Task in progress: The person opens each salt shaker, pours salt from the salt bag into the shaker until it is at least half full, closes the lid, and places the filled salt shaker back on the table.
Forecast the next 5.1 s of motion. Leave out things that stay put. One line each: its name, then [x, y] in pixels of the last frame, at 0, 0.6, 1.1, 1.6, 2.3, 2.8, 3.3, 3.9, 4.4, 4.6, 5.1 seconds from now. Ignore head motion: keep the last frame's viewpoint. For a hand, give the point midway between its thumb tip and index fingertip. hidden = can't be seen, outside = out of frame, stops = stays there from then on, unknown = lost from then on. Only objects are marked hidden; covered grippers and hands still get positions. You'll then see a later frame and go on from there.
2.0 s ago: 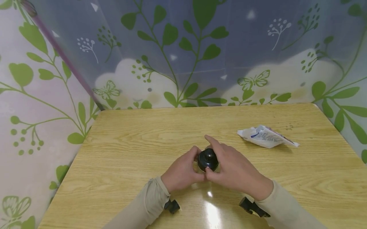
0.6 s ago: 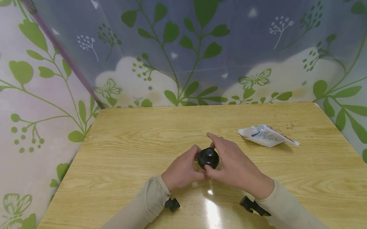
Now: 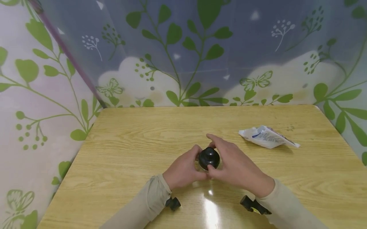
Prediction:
black shaker lid: [209, 158] [209, 158] [210, 156] [237, 160] [308, 175] [307, 171] stops
white salt bag: [267, 137] [267, 137] [267, 137] [267, 137] [267, 137] [267, 137] [267, 137] [260, 138] [235, 144] [226, 148] [222, 152]
right hand: [206, 148] [205, 150] [206, 148] [231, 156] [298, 170] [297, 164] [282, 140] [255, 131] [230, 138] [222, 143] [219, 146]

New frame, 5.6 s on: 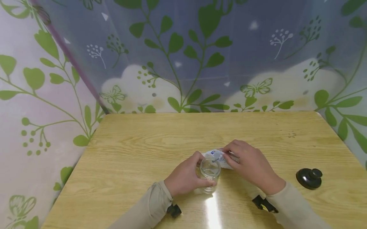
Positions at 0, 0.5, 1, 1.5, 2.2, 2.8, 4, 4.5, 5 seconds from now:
white salt bag: [223, 158] [223, 159] [223, 159] [223, 158] [222, 158] [223, 158] [233, 158] [231, 178] [225, 164]
left hand: [210, 171] [210, 168] [210, 168] [212, 166] [209, 169] [209, 169] [215, 153] [226, 163] [215, 150]
right hand: [221, 152] [220, 152] [220, 152] [220, 153] [220, 153] [223, 153] [236, 144] [230, 161] [219, 195]

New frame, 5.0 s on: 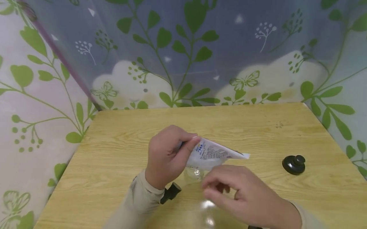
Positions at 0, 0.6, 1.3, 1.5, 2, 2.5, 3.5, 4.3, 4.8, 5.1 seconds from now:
white salt bag: [210, 153] [234, 142] [227, 131] [226, 130] [219, 133] [214, 134] [218, 131] stops
left hand: [200, 140] [216, 127] [210, 123] [207, 125] [201, 136] [199, 141] stops
right hand: [203, 181] [199, 147] [214, 128] [213, 128] [211, 131] [208, 133] [215, 127] stops

